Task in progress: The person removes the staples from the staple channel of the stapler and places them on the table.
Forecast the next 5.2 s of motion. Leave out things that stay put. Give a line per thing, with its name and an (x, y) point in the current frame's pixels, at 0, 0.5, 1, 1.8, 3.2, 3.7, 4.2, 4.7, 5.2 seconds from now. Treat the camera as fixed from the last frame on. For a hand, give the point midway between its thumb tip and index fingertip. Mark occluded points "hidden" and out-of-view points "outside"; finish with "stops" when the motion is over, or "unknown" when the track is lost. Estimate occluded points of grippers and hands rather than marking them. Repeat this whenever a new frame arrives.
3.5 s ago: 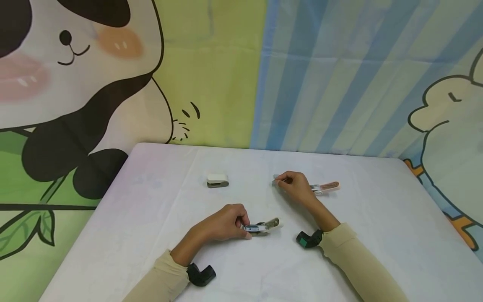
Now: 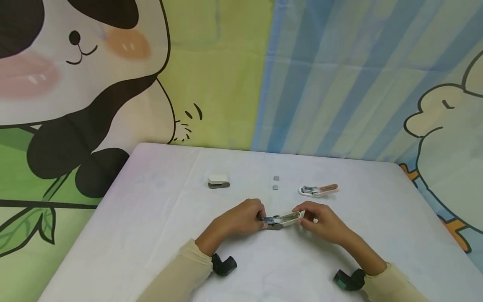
white and olive stapler: (281, 221) (299, 212) (319, 200) (320, 204) (325, 203) stops
white and olive stapler: (219, 181) (219, 181) (219, 181) (219, 181) (219, 181) (219, 181) (221, 181) (222, 186) (228, 193)
left hand: (264, 225) (282, 217) (300, 205) (295, 205) (233, 182) (206, 178) (210, 184) (213, 190) (220, 197)
right hand: (295, 218) (311, 207) (330, 197) (332, 200) (278, 180) (245, 181) (224, 181) (222, 186) (229, 193)

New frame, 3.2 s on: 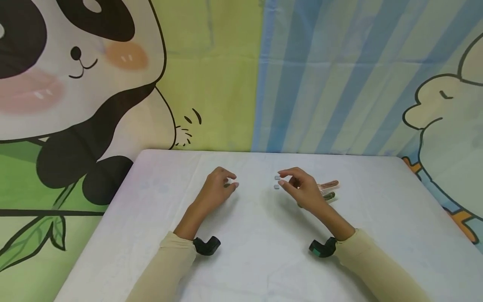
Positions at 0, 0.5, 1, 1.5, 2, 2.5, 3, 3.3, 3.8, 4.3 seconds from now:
white and olive stapler: (227, 184) (227, 184) (221, 182) (222, 187) (228, 194) (238, 200) (246, 205) (252, 212) (257, 226) (255, 226)
left hand: (234, 183) (207, 180) (212, 186) (215, 192) (222, 198) (231, 207) (237, 213) (242, 221) (248, 233) (247, 234)
right hand: (277, 179) (245, 181) (225, 183) (223, 188) (231, 194) (240, 202) (248, 208) (254, 217) (260, 230) (250, 230)

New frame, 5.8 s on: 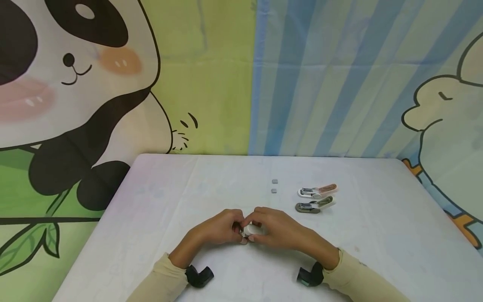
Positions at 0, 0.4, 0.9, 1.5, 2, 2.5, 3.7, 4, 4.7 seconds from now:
small silver staple strip: hidden (247, 235) (247, 235) (247, 235) (247, 235) (248, 235) (246, 234) (247, 234) (251, 225)
right hand: (244, 234) (258, 233) (268, 235) (268, 234) (249, 238) (251, 237) (245, 236) (245, 236) (251, 226)

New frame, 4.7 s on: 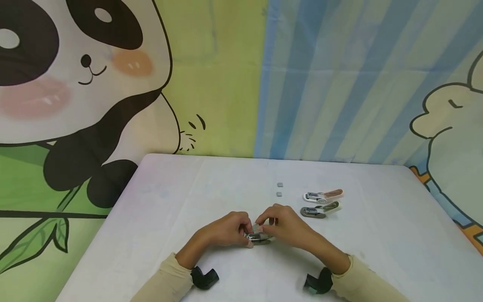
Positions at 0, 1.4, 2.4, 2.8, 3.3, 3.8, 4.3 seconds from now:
white and olive stapler: (259, 238) (265, 236) (263, 237) (268, 237) (271, 236) (282, 234) (301, 228)
small silver staple strip: (257, 227) (276, 207) (276, 208) (276, 209) (276, 209) (276, 209) hidden
left hand: (250, 243) (250, 242) (250, 244) (250, 244) (252, 243) (263, 241) (281, 234)
right hand: (257, 228) (278, 209) (268, 224) (278, 236) (280, 237) (290, 235) (310, 226)

